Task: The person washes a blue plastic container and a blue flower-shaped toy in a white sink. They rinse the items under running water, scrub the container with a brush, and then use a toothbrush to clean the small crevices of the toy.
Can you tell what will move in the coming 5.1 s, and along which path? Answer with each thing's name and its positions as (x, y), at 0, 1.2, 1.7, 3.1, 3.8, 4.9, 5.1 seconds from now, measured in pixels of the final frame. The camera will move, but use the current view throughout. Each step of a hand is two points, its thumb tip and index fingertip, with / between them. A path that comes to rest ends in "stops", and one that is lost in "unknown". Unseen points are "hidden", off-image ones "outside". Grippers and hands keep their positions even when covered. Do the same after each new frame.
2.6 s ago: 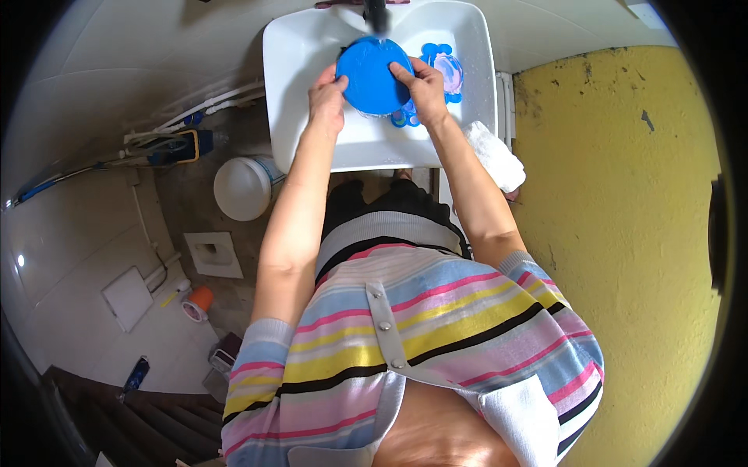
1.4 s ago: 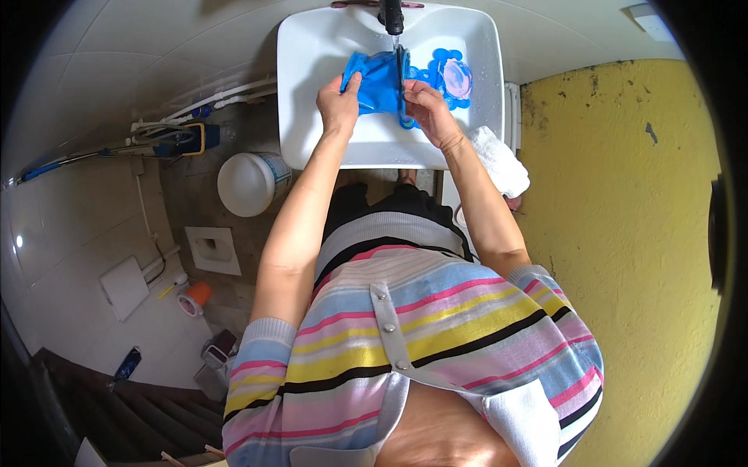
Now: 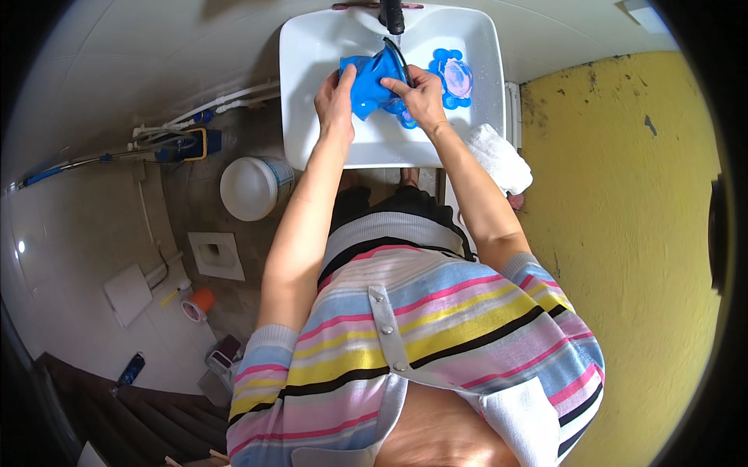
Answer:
blue collapsible bucket: (374, 82) (386, 80) (384, 81) (410, 67) (396, 74) stops
left hand: (348, 69)/(348, 69) (361, 73)/(352, 78) (362, 80)/(354, 68) (377, 55)/(388, 61) (366, 63)/(374, 66) (365, 64)/(376, 63) (361, 67)/(371, 65)
right hand: (383, 81)/(389, 80) (365, 118)/(361, 86) (380, 71)/(387, 77) (381, 61)/(401, 68) (378, 69)/(389, 72) (379, 65)/(388, 70) (374, 78)/(382, 71)

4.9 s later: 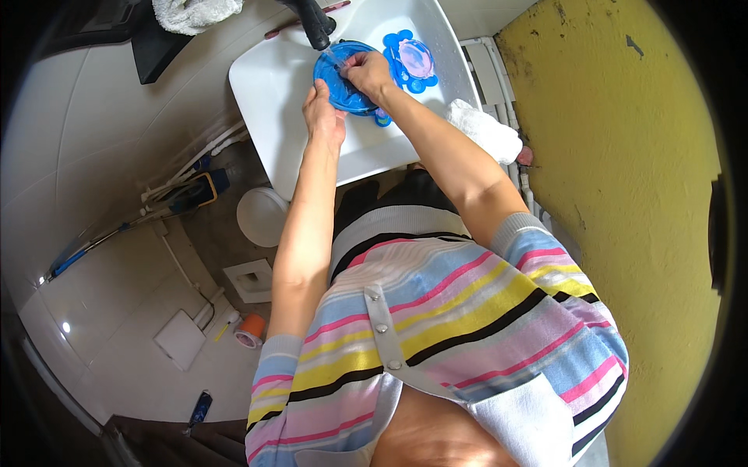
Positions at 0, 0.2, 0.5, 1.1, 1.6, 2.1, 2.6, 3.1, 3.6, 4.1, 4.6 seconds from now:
blue collapsible bucket: (348, 78) (348, 80) (357, 84) (368, 108) (370, 122) (366, 105) (366, 96) (363, 97) (364, 96) (363, 100) (369, 100)
left hand: (316, 79)/(328, 73) (315, 83)/(326, 77) (325, 90)/(334, 83) (338, 87)/(339, 85) (341, 96)/(342, 91) (336, 84)/(336, 81) (333, 75)/(332, 69) (328, 77)/(331, 72) (331, 80)/(330, 74) (337, 79)/(334, 73) (340, 74)/(344, 73)
right hand: (331, 75)/(343, 75) (332, 89)/(338, 78) (332, 67)/(349, 74) (337, 122)/(355, 117) (351, 90)/(359, 93) (345, 78)/(349, 64) (340, 69)/(345, 54) (337, 71)/(342, 57) (347, 67)/(349, 51) (349, 68)/(357, 59) (360, 69)/(356, 60)

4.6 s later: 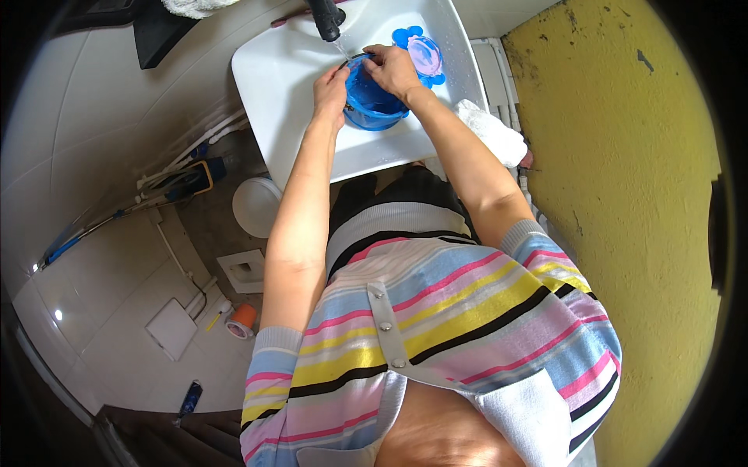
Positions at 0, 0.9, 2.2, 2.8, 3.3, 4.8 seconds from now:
blue collapsible bucket: (375, 95) (374, 95) (366, 89) stops
left hand: (348, 66)/(352, 65) (342, 69)/(348, 71) (353, 80)/(354, 83) (353, 100)/(333, 83) (349, 101)/(333, 83) (352, 91)/(350, 84)
right hand: (369, 62)/(365, 53) (355, 72)/(363, 55) (380, 69)/(383, 64) (358, 87)/(374, 76) (375, 90)/(377, 83) (350, 64)/(362, 73)

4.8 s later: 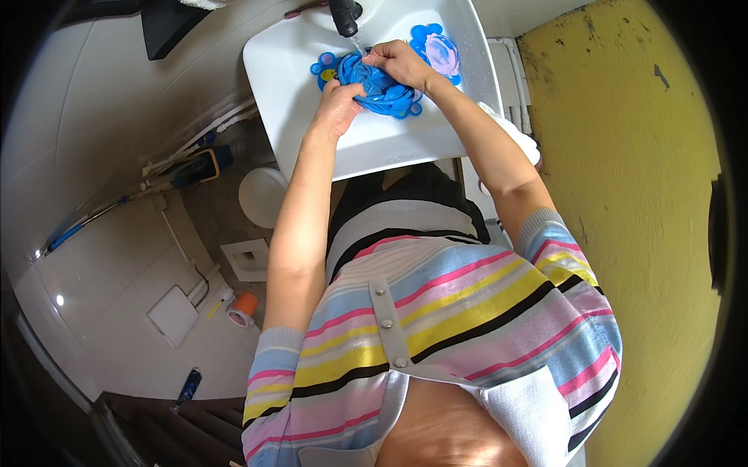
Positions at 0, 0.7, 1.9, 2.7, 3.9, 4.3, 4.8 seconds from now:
blue collapsible bucket: (374, 85) (354, 81) (339, 76) (359, 76) (360, 58) (334, 80) (338, 88)
left hand: (365, 87)/(364, 80) (312, 69)/(333, 62) (289, 78)/(311, 56) (307, 69)/(330, 53) (339, 69)/(350, 60) (355, 90)/(348, 60) (302, 93)/(296, 86)
right hand: (363, 59)/(376, 69) (356, 101)/(334, 89) (340, 85)/(339, 78) (338, 81)/(354, 78) (345, 80)/(352, 49) (361, 49)/(348, 56) (374, 52)/(354, 62)

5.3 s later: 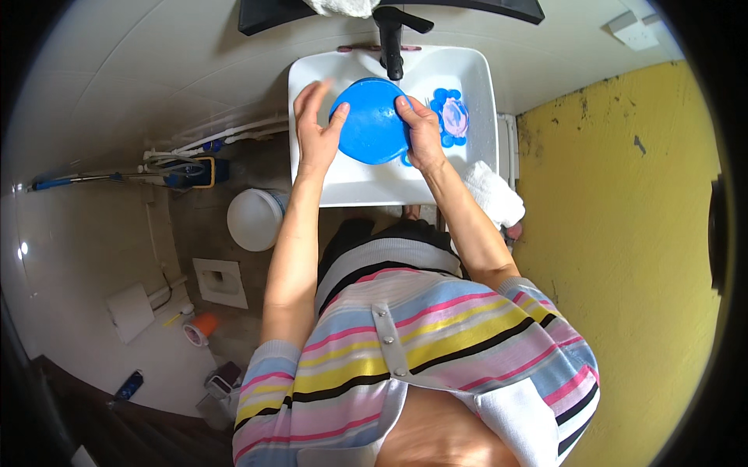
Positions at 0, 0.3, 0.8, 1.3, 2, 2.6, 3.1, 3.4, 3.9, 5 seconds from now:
blue collapsible bucket: (372, 120) (386, 119) (378, 111) (364, 114) (323, 81) (326, 74) (344, 69) (345, 70) (336, 74) (349, 134)
left hand: (346, 106)/(331, 89) (357, 113)/(358, 103) (346, 106)/(346, 96) (330, 100)/(333, 107) (273, 58)/(278, 75) (294, 60)/(277, 59) (326, 102)/(297, 58) (323, 104)/(294, 60) (325, 105)/(297, 69) (342, 157)/(328, 142)
right hand: (401, 99)/(388, 98) (406, 89)/(408, 85) (434, 99)/(433, 90) (399, 91)/(389, 89) (342, 43)/(348, 63) (359, 33)/(357, 55) (377, 35)/(364, 66) (379, 35)/(365, 65) (377, 34)/(361, 64) (373, 129)/(380, 132)

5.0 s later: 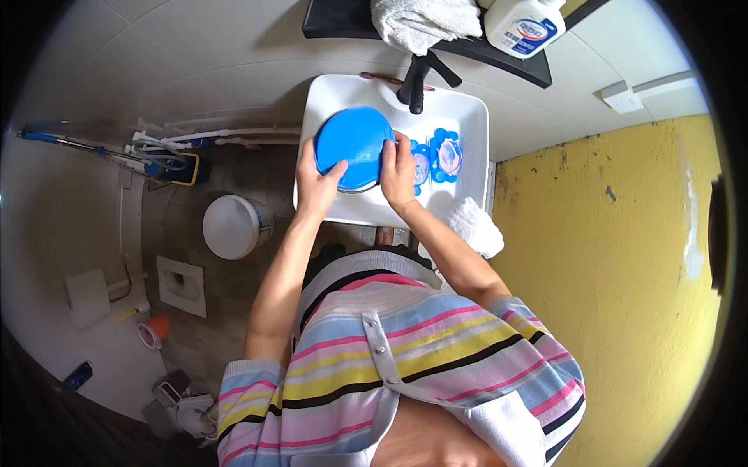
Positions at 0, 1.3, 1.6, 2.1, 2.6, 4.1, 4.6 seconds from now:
blue collapsible bucket: (354, 149) (362, 141) (332, 124) (322, 91) (316, 86) (307, 90) (307, 90)
left hand: (346, 170)/(334, 153) (329, 154)/(319, 150) (306, 140)/(305, 137) (298, 100)/(295, 98) (286, 88)/(287, 91) (355, 156)/(345, 152) (352, 161)/(346, 158)
right hand: (377, 149)/(380, 153) (379, 156)/(377, 162) (347, 134)/(345, 143) (388, 170)/(384, 171) (400, 182)/(395, 184) (425, 178)/(425, 181) (430, 178)/(433, 176)

